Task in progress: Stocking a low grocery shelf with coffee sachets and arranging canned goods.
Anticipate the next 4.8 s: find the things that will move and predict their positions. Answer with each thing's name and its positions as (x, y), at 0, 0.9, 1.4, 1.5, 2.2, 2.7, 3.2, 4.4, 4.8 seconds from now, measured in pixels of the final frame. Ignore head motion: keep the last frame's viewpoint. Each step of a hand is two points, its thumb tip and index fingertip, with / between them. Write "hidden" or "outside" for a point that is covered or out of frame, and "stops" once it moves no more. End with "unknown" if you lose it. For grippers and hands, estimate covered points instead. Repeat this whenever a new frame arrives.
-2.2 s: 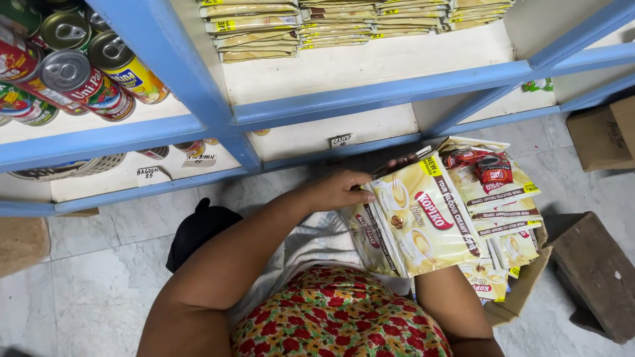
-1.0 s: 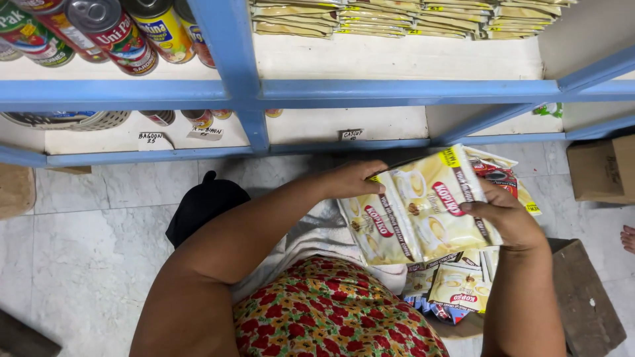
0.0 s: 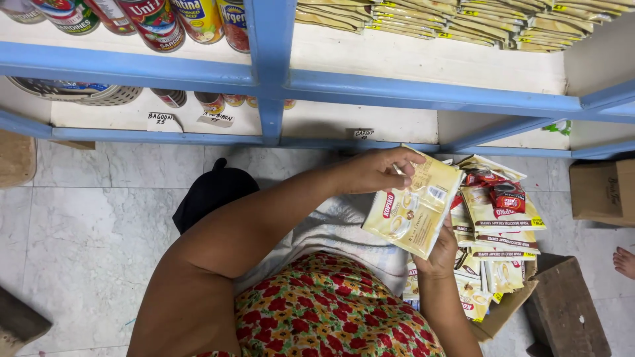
cream Kopiko coffee sachet bundle: (414, 203) (432, 219) (430, 233) (425, 239) (383, 242) (389, 240) (392, 238) (527, 22) outside
left hand: (408, 184)/(425, 160) (398, 228)/(418, 198) (394, 225)/(421, 212) (390, 224)/(414, 215) (361, 229)/(381, 213) (365, 232)/(387, 207) (363, 231)/(382, 213) (447, 77)/(482, 16) outside
right hand: (435, 221)/(433, 195) (432, 236)/(449, 217) (437, 245)/(443, 235) (433, 249)/(436, 238) (420, 254)/(431, 233) (414, 254)/(412, 254) (398, 265)/(423, 248) (541, 77)/(539, 54) outside

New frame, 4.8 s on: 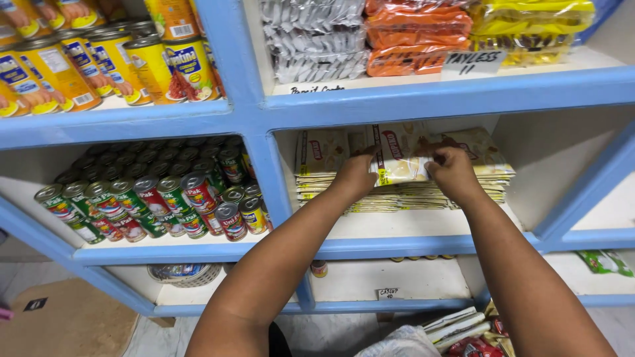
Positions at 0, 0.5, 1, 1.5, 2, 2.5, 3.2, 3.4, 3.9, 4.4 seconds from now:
cream Kopiko coffee sachet bundle: (402, 154) (372, 141) (370, 146) (379, 156) stops
left hand: (375, 175)/(379, 145) (353, 169)/(367, 148) (355, 247)/(363, 243) (354, 268)/(360, 263) (358, 280)/(368, 273) (358, 274)/(367, 275) (359, 276)/(368, 278) (359, 278)/(369, 280) (360, 275)/(367, 280) (366, 293)/(376, 293)
right hand: (426, 166)/(417, 156) (403, 160)/(396, 146) (351, 186)/(359, 151) (362, 154)/(364, 138) (377, 181)/(374, 168) (566, 353)/(564, 352) outside outside outside outside

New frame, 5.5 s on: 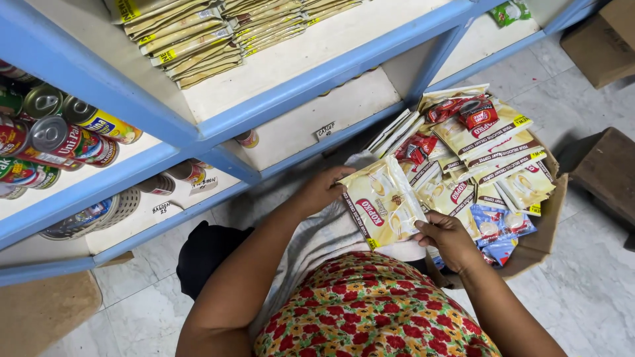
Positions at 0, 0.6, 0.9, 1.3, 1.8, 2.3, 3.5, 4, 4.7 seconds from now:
cream Kopiko coffee sachet bundle: (383, 203) outside outside outside (386, 194) (367, 74) outside outside hidden
left hand: (346, 190)/(355, 173) (344, 187)/(350, 170) (346, 197)/(350, 175) (355, 237)/(366, 207) (359, 222)/(368, 197) (333, 130)/(344, 95) outside outside (306, 116)/(317, 102)
right hand: (419, 224)/(415, 225) (413, 237)/(405, 227) (409, 243)/(406, 230) (406, 244)/(402, 225) (406, 233)/(401, 219) (407, 139)/(398, 118) outside outside (467, 93)/(468, 77)

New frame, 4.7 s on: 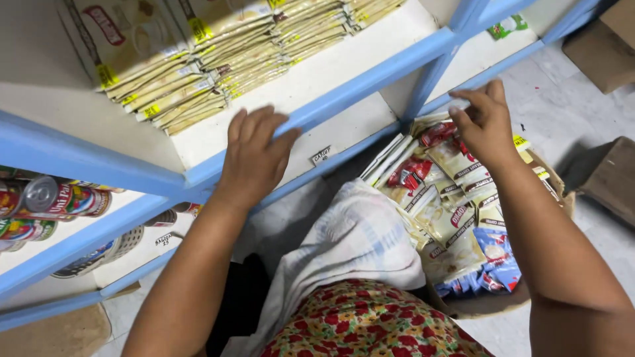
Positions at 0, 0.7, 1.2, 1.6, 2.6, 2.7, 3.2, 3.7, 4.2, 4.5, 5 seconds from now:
cream Kopiko coffee sachet bundle: (535, 212) (535, 212) (535, 212) (527, 202) (522, 209) (524, 213) (539, 224) (489, 204) (433, 206) (425, 210) (420, 222)
left hand: (289, 142)/(299, 129) (305, 208)/(315, 200) (312, 213)/(323, 206) (319, 215)/(327, 209) (318, 215)/(326, 211) (319, 215)/(327, 210) (318, 215)/(327, 211) (318, 216)/(326, 212) stops
right hand: (452, 108)/(451, 93) (396, 180)/(397, 171) (400, 196)/(407, 169) (537, 212)/(546, 217) (508, 222)/(510, 223) (514, 229)/(513, 227) (549, 237)/(552, 228) (502, 230)/(507, 204) (455, 218)/(482, 206) (427, 214)/(446, 188) (436, 223)/(434, 217)

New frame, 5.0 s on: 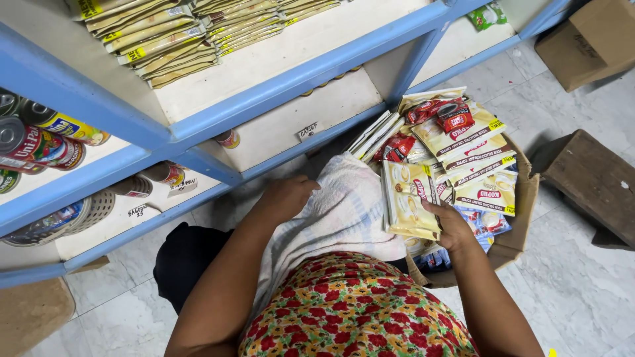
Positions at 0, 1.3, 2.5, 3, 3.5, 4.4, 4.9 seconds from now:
cream Kopiko coffee sachet bundle: (411, 199) (370, 200) (357, 204) (354, 202) (377, 106) outside outside
left hand: (307, 195)/(317, 190) (349, 216)/(344, 184) (336, 220)/(328, 187) (337, 242)/(339, 199) (350, 162)/(351, 109) outside outside
right hand: (424, 204)/(422, 199) (383, 214)/(392, 192) (376, 222)/(382, 200) (378, 238)/(370, 214) (403, 153)/(396, 125) outside outside

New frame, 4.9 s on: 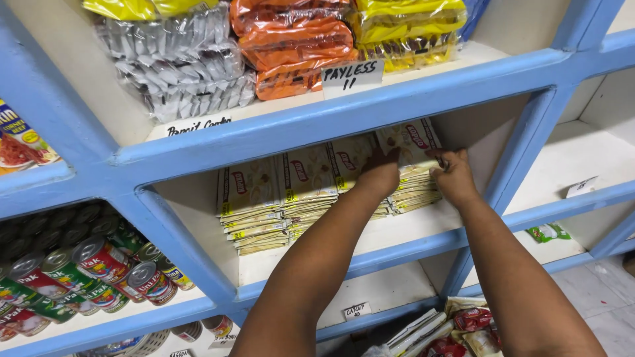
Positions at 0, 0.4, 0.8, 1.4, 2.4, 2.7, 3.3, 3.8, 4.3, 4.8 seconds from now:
cream Kopiko coffee sachet bundle: (411, 145) (407, 146) (402, 143) (398, 160) hidden hidden hidden hidden hidden hidden
left hand: (394, 172)/(399, 144) (399, 174)/(395, 167) (402, 188)/(398, 174) (322, 322)/(334, 314) outside outside outside outside outside outside
right hand: (431, 170)/(428, 153) (430, 165)/(427, 152) (400, 150)/(399, 139) (385, 190)/(386, 176) outside outside outside outside outside outside

